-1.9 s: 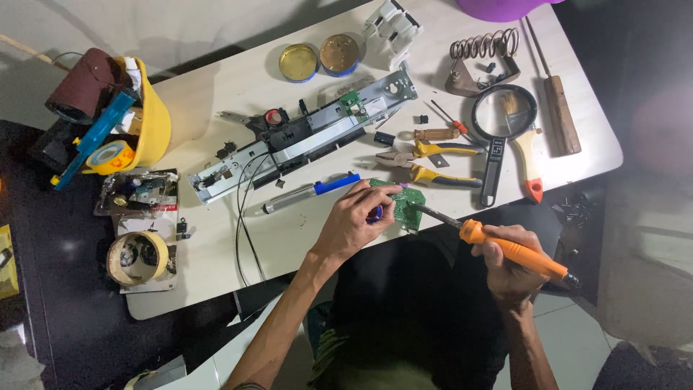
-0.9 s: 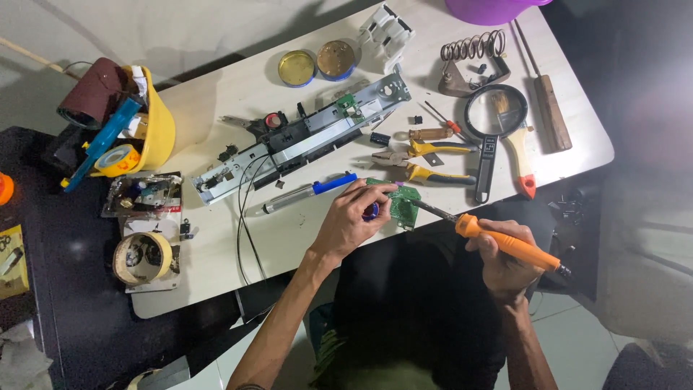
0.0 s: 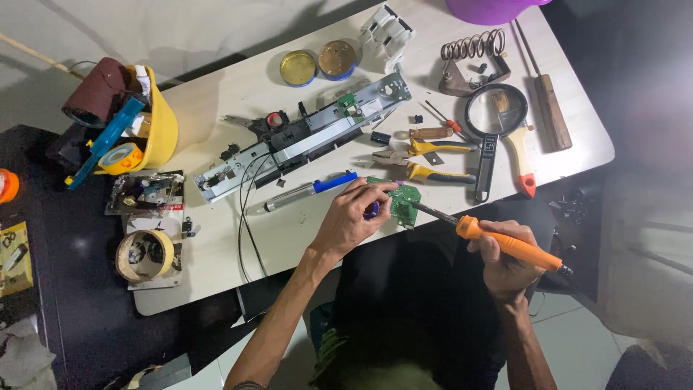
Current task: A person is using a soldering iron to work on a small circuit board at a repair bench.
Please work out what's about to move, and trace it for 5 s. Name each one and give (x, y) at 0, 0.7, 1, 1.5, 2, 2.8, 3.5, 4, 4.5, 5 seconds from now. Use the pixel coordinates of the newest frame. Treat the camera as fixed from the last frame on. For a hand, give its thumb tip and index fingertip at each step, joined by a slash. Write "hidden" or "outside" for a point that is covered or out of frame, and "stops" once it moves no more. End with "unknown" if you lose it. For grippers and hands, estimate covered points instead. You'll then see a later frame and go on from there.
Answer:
orange soldering iron: (492, 237) (493, 239) (496, 239) (489, 234) (447, 225) (483, 233) (506, 274) (517, 265) (484, 270) (490, 265)
small green circuit board: (395, 202) (397, 202) (397, 201) (399, 202) (398, 202) (392, 218) stops
small purple spool of solder wire: (371, 209) (373, 211) (374, 213) (375, 217) (375, 218) (388, 247) (356, 286) (396, 292) (440, 299) (439, 297)
left hand: (385, 199)/(383, 207) (388, 201)/(385, 208) (388, 202)/(385, 209) (391, 205)/(389, 212) (395, 205)/(390, 211) (424, 238)/(420, 237) (381, 274)/(381, 278) (441, 296)/(446, 297) (486, 307)/(474, 278) (467, 301)/(465, 283)
right hand: (479, 231)/(484, 224) (480, 233)/(483, 227) (484, 234)/(488, 225) (458, 230)/(470, 219) (415, 235)/(434, 220) (441, 239)/(468, 231) (491, 278)/(495, 265) (500, 272)/(506, 263) (464, 291)/(464, 265) (479, 285)/(473, 269)

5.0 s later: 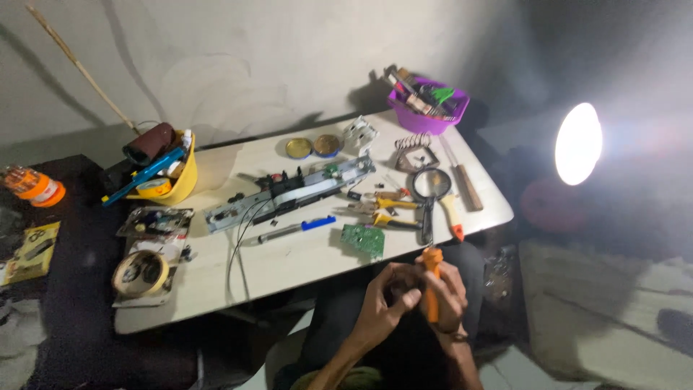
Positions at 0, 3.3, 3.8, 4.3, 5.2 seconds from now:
orange soldering iron: (432, 266) (461, 257) (459, 256) (463, 265) (442, 262)
small purple spool of solder wire: (396, 290) hidden hidden hidden (384, 282)
right hand: (426, 283)/(421, 271) (439, 256)/(451, 253) (438, 254)/(449, 249) (452, 270)/(455, 264) (416, 270)/(431, 256)

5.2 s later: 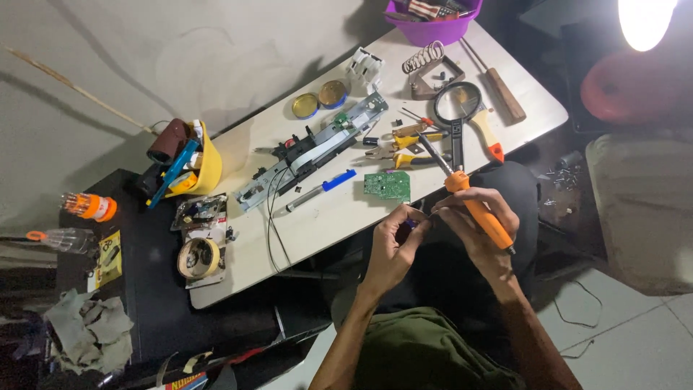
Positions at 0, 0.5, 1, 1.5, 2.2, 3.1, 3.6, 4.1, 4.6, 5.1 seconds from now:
orange soldering iron: (469, 196) (453, 209) (473, 194) (480, 190) (476, 191) (463, 198) stops
small purple spool of solder wire: (404, 231) (384, 241) (339, 206) (347, 197) (353, 195) (359, 196) stops
left hand: (427, 218)/(432, 222) (414, 233)/(410, 233) (361, 195)/(359, 200) (368, 185)/(369, 185) (372, 186)/(371, 186) (378, 187)/(377, 187) stops
right hand: (439, 211)/(454, 191) (427, 229)/(435, 207) (466, 201)/(470, 171) (483, 192)/(483, 177) (468, 189)/(475, 181) (455, 194)/(458, 188) stops

